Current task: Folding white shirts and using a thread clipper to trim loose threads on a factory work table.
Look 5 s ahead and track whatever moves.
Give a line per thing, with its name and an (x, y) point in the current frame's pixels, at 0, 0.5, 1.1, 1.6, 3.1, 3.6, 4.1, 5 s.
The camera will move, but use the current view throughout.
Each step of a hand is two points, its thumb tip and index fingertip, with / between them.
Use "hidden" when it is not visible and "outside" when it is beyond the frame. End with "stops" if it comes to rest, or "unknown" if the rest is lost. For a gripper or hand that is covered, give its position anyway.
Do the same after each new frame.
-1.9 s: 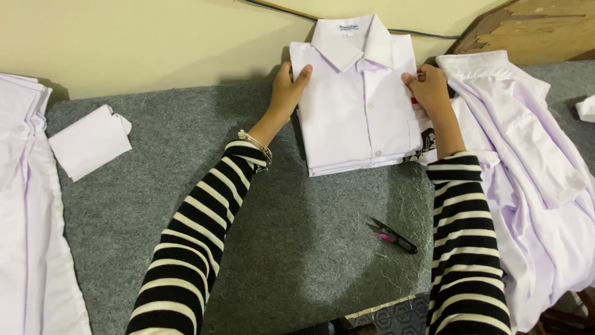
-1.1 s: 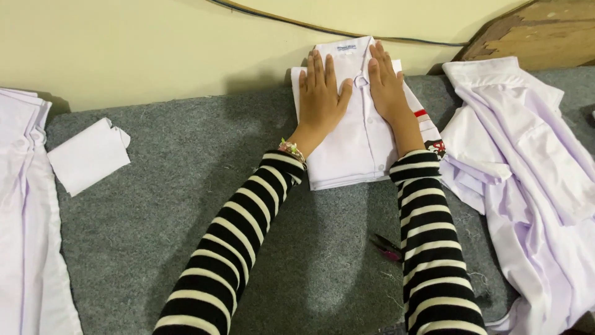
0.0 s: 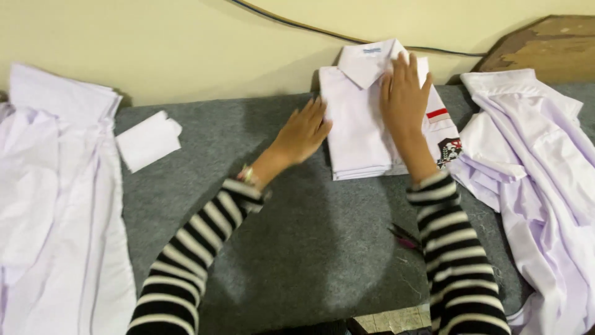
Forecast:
unbuttoned white shirt: (51, 209) (51, 209) (51, 209) (51, 209) (119, 239) (135, 230) (283, 193) (273, 232)
left hand: (329, 126)/(325, 104) (263, 215)/(259, 188) (256, 222)/(256, 198) (48, 269)/(16, 258) (66, 309)/(67, 301) (7, 277)/outside (192, 260)/(194, 234) outside
right hand: (386, 78)/(390, 61) (283, 216)/(283, 192) (276, 212)/(276, 189) (134, 210)/(128, 203) (77, 182)/(110, 157) (112, 202)/(131, 173) (260, 166)/(276, 109) (186, 212)/(181, 179)

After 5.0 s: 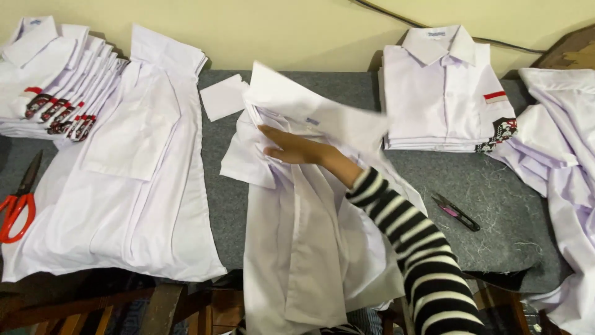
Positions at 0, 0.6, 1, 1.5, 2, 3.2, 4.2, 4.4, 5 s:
unbuttoned white shirt: (311, 205) (323, 198) (327, 204) (319, 230) (331, 222) (299, 191) stops
left hand: (244, 294)/(251, 297) (245, 229)/(254, 234) (275, 218)/(270, 201) (163, 288)/(170, 287) (270, 154)/(252, 143) (277, 112)/(276, 94) (340, 161)/(344, 139) (334, 199)/(332, 160) (365, 185)/(367, 159)
right hand: (265, 152)/(260, 127) (406, 187)/(415, 180) (442, 185)/(435, 197) (482, 195)/(478, 213) (422, 162)/(425, 164) (369, 131)/(367, 126) (350, 199)/(367, 161) (348, 202)/(366, 161) (402, 196)/(398, 187)

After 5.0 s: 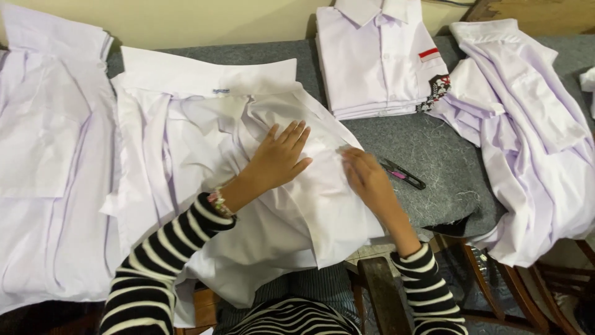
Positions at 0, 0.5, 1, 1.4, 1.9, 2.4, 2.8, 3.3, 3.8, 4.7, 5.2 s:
unbuttoned white shirt: (242, 177) (242, 177) (243, 173) (243, 171) (241, 168) (239, 166) stops
black and pink thread clipper: (403, 174) (401, 173) (381, 144) (336, 131) (332, 140) (326, 143) (324, 143) (323, 143) (325, 145) (307, 126) (307, 127)
left hand: (310, 158)/(309, 131) (343, 198)/(337, 168) (306, 139)/(303, 134) (304, 131)/(304, 130) (312, 136)/(307, 135) (312, 136)/(309, 136) (313, 137)/(310, 137) (313, 138)/(308, 138) (310, 132)/(308, 133) (297, 108)/(296, 109) (297, 109)/(296, 110)
right hand: (346, 165)/(342, 156) (391, 178)/(403, 167) (369, 148)/(379, 141) (329, 138)/(337, 130) (327, 144)/(332, 136) (322, 152)/(328, 140) (321, 151)/(327, 140) (322, 151)/(327, 142) (321, 151)/(326, 142) (305, 135)/(309, 127) (304, 136)/(309, 128)

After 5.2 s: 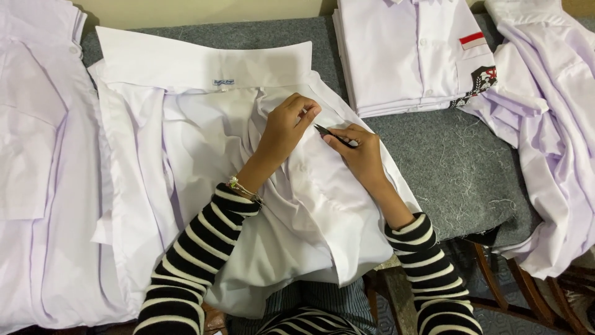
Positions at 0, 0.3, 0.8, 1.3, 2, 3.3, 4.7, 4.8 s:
black and pink thread clipper: (337, 137) (337, 137) (337, 135) (336, 136) (357, 123) (420, 117) (417, 162) (406, 171)
left hand: (319, 109)/(317, 109) (316, 108)/(316, 109) (320, 109)/(319, 110) (320, 110)/(319, 110) (322, 108)/(322, 107) (306, 160)/(308, 156) (332, 157)/(338, 135) (331, 157)/(337, 135)
right hand: (325, 139)/(330, 129) (326, 140)/(330, 130) (324, 138)/(329, 128) (324, 139)/(329, 129) (339, 125)/(341, 114) (407, 117)/(415, 110) (394, 165)/(403, 159) (386, 170)/(392, 162)

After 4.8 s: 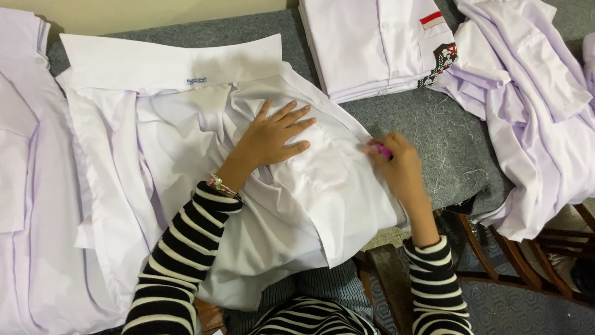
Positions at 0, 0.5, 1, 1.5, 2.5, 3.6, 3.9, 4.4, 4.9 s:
black and pink thread clipper: (382, 151) (387, 156) (393, 171) (369, 230) (425, 167) (344, 187) (356, 184) (430, 146) (319, 155)
left hand: (309, 143)/(314, 122) (308, 144)/(314, 124) (320, 188)/(324, 180) (320, 187)/(323, 181) (316, 202)/(319, 195) (323, 180)/(320, 181) (317, 170)/(319, 167) (283, 165)/(275, 158) (280, 149)/(275, 149)
right hand: (363, 151)/(369, 143) (378, 152)/(379, 150) (372, 174)/(374, 168) (363, 229)/(352, 223) (395, 161)/(420, 144) (328, 183)/(328, 174) (339, 174)/(341, 171) (418, 142)/(423, 134) (307, 162)/(305, 151)

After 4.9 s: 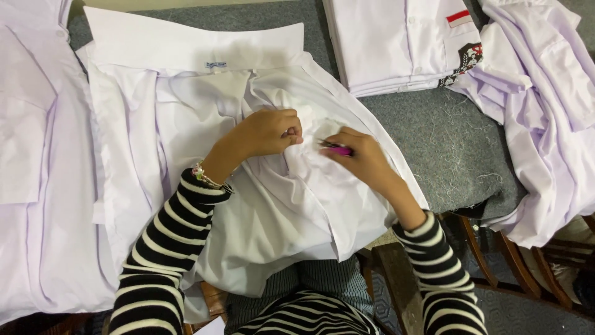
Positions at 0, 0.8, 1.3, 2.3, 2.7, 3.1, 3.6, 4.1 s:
black and pink thread clipper: (337, 148) (316, 133) (322, 133) (314, 160) (325, 140) (327, 129) (331, 124) (329, 141)
left hand: (297, 140)/(292, 140) (294, 142)/(295, 138) (302, 146)/(301, 138) (301, 142)/(300, 139) (306, 140)/(302, 137) (306, 139)/(302, 138) (306, 137)/(302, 136) (309, 133)/(300, 132)
right hand: (325, 154)/(323, 142) (309, 137)/(307, 132) (313, 135)/(312, 131) (309, 157)/(302, 152) (309, 143)/(305, 135) (311, 129)/(311, 124) (313, 127)/(318, 112) (326, 148)/(326, 141)

